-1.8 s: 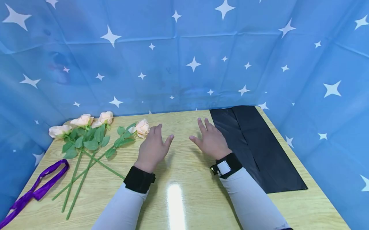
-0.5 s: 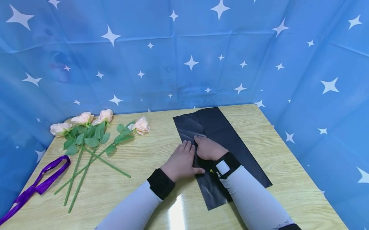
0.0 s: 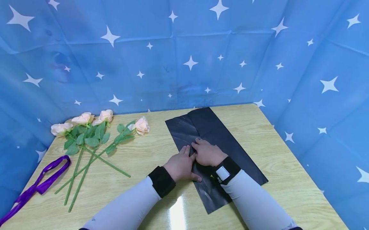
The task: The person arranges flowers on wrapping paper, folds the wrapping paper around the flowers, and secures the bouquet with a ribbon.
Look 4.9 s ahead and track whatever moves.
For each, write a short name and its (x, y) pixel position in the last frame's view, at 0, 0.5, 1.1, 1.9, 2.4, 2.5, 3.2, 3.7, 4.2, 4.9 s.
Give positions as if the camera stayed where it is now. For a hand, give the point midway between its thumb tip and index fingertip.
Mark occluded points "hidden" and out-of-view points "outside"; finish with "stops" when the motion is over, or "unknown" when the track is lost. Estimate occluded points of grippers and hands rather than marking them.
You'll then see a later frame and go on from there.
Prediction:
black wrapping paper: (213, 153) (193, 154) (190, 146) (182, 150) (182, 153) (183, 154) (182, 151) (184, 148) stops
left hand: (198, 165) (186, 168) (174, 170) (162, 153) (163, 157) unknown
right hand: (193, 148) (204, 143) (208, 135) (198, 141) (176, 132) (178, 129) (188, 143) (194, 141) unknown

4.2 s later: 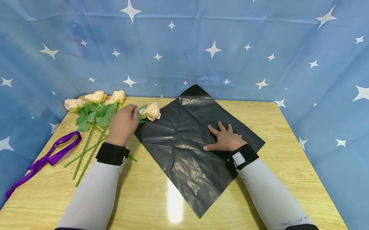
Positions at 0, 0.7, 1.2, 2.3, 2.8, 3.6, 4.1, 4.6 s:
peach rose with stem: (99, 130) (99, 132) (96, 128) (180, 125) (195, 130) (193, 138) stops
peach rose with stem: (102, 134) (102, 134) (102, 134) (102, 134) (102, 134) (102, 134) (102, 134) (108, 129)
left hand: (137, 110) (95, 124) (94, 121) (179, 112) (195, 125) (192, 129) (140, 104) (104, 122)

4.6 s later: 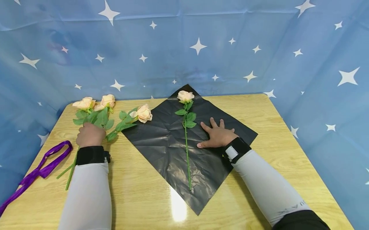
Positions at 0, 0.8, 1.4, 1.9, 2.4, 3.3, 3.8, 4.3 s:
peach rose with stem: (98, 134) (93, 131) (128, 109) (180, 124) (182, 131) (178, 135) stops
left hand: (95, 128) (97, 129) (129, 99) (179, 116) (183, 127) (141, 107) (82, 124) (84, 136)

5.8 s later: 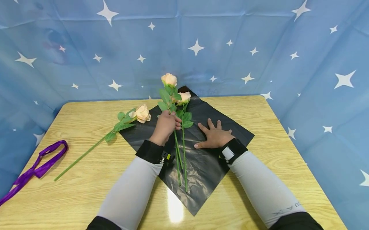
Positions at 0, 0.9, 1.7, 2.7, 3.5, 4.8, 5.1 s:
peach rose with stem: (174, 126) (184, 133) (188, 136) stops
peach rose with stem: (107, 136) (107, 136) (107, 136) (107, 132) (126, 94) (179, 125) (178, 127)
left hand: (174, 114) (186, 128) (144, 108) (111, 124) (131, 88) (177, 117) (177, 119)

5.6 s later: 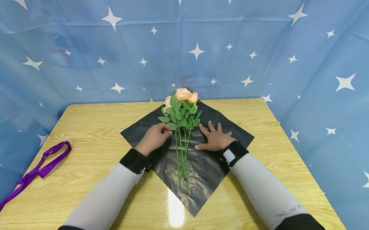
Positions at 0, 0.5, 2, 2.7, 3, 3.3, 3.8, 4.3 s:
black wrapping paper: (187, 144) (187, 144) (185, 146) (185, 145) (184, 146) (186, 148) (187, 149) (187, 157)
left hand: (171, 132) (171, 173) (182, 186) (181, 185) (180, 180) (170, 179) (174, 181) (167, 190)
right hand: (197, 135) (199, 149) (195, 178) (200, 180) (205, 169) (205, 174) (203, 182) (205, 189)

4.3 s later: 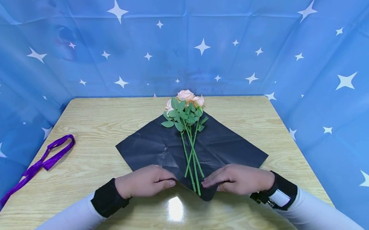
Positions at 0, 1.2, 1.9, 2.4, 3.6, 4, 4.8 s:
left hand: (172, 185) (170, 153) (163, 178) (155, 172) (187, 191) (177, 174) (171, 164)
right hand: (209, 185) (214, 152) (215, 165) (229, 167) (198, 184) (204, 178) (210, 165)

